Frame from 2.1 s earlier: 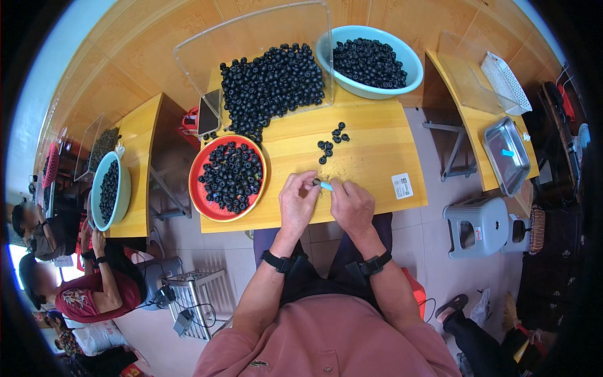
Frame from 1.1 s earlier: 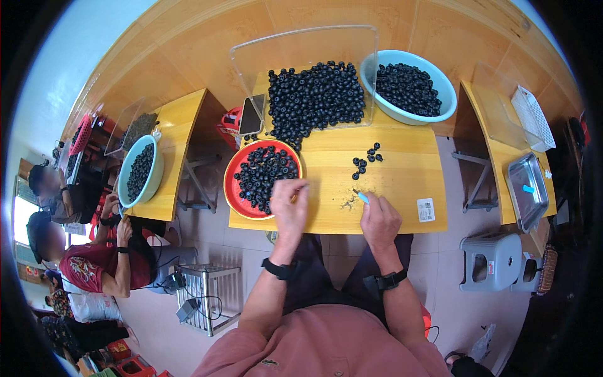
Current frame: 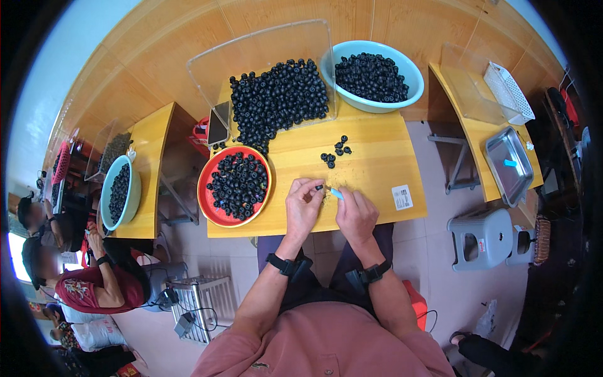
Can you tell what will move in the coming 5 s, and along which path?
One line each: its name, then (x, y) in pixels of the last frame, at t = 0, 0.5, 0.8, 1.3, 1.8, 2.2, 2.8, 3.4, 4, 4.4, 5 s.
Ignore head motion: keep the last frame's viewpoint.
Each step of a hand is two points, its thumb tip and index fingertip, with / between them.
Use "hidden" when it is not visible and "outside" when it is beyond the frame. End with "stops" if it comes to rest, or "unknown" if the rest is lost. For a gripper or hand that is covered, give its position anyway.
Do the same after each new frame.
small round black fruit: (318, 188) (320, 189) (322, 189) (319, 188) (290, 190) hidden hidden hidden hidden hidden hidden
small round black fruit: (324, 156) (324, 156) (324, 156) (324, 156) (324, 156) (324, 156) (315, 165) (321, 185) (322, 187) (321, 187) (279, 185)
left hand: (321, 191)/(320, 182) (321, 194)/(319, 182) (324, 195)/(321, 182) (323, 195)/(315, 184) (291, 191)/(290, 186) (296, 170)/(298, 158) (318, 170)/(314, 163) (322, 191)/(319, 179) (325, 193)/(321, 180) (324, 193)/(316, 182) (282, 187)/(279, 180)

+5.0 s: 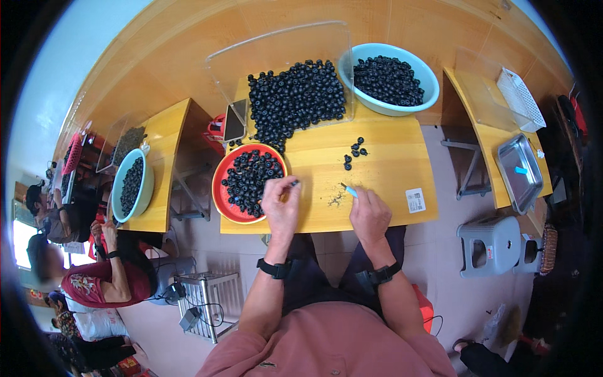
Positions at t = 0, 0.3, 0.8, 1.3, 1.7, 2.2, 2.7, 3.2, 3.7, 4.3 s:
small round black fruit: (348, 167) (348, 167) (338, 174) (335, 170) (334, 186) (333, 189) (334, 190) (329, 188) hidden hidden
left hand: (296, 186)/(293, 179) (292, 178)/(289, 166) (336, 179)/(340, 172) (332, 176)/(336, 167) (335, 191)/(333, 185) (335, 194)/(331, 182) (336, 195)/(330, 183) (332, 192)/(330, 184) (273, 176)/(270, 165) (320, 154)/(315, 150)

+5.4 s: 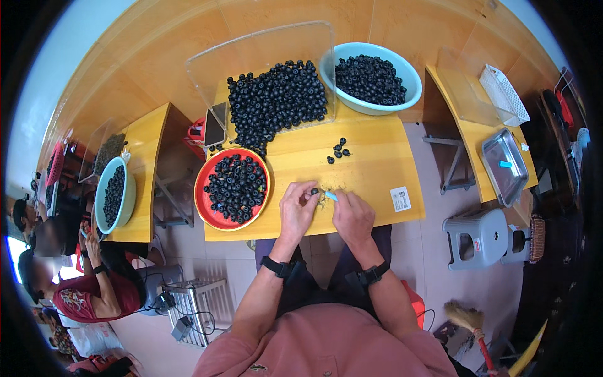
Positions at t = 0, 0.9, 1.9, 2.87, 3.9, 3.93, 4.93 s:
small round black fruit: (331, 159) (331, 159) (332, 160) (318, 193) (319, 193) (319, 194) (262, 182)
left hand: (317, 196)/(315, 184) (317, 196)/(310, 182) (324, 167)/(331, 158) (320, 198)/(317, 187) (320, 199)/(315, 186) (320, 199)/(315, 186) (262, 183)/(259, 177)

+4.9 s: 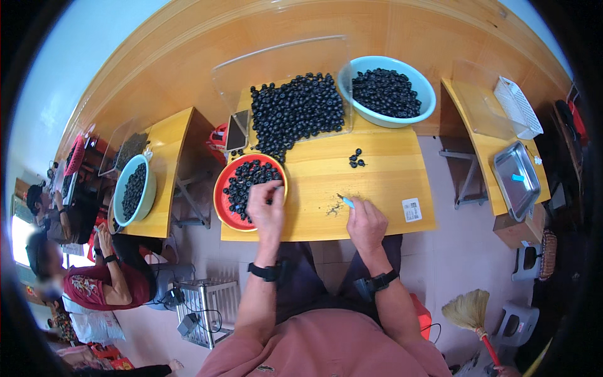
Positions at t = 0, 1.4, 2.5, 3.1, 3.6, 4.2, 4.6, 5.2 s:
small round black fruit: (353, 164) (332, 187) (336, 199) (330, 197) (303, 194) hidden hidden hidden
small round black fruit: (353, 158) (353, 158) (353, 158) (353, 158) (353, 158) (353, 158) (345, 165) (333, 197)
left hand: (279, 189)/(277, 183) (334, 191)/(333, 181) (337, 205)/(334, 191) (333, 201)/(325, 188) (305, 196)/(303, 190) (349, 161)/(349, 152) (347, 168)/(346, 160) (336, 202)/(331, 193)

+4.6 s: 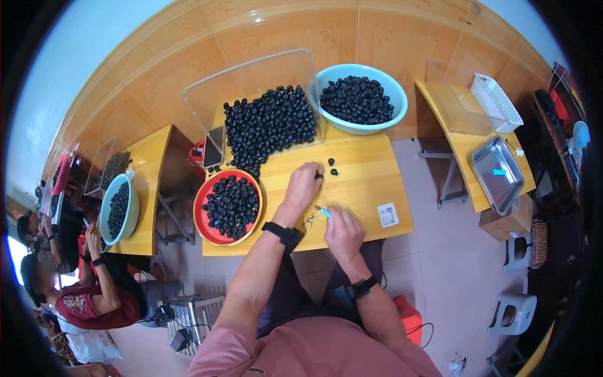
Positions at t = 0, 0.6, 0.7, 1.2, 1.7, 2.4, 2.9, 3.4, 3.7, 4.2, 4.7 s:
small round black fruit: (318, 175) (309, 207) (310, 208) (311, 209) (302, 207) hidden hidden hidden hidden hidden hidden
small round black fruit: (334, 172) (334, 172) (334, 172) (334, 172) (334, 172) (334, 172) (331, 176) (305, 206) (310, 209) (309, 209) (294, 209)
left hand: (322, 178)/(321, 170) (312, 212)/(307, 203) (313, 213)/(308, 203) (314, 213)/(309, 203) (307, 211)/(305, 203) (306, 184)/(308, 173) (332, 181)/(329, 171) (309, 211)/(307, 202) (311, 213)/(309, 201) (311, 214)/(308, 205) (297, 213)/(295, 207)

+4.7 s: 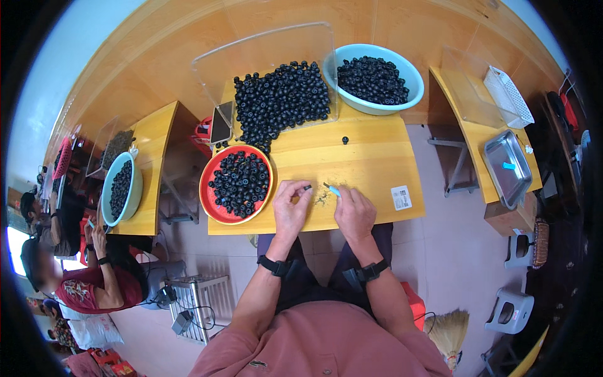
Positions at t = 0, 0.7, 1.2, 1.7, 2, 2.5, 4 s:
small round black fruit: (345, 139) (345, 139) (342, 142) (323, 186) stops
left hand: (310, 192)/(308, 185) (335, 147)/(335, 139) (345, 146)/(344, 139) (324, 191)/(321, 179) stops

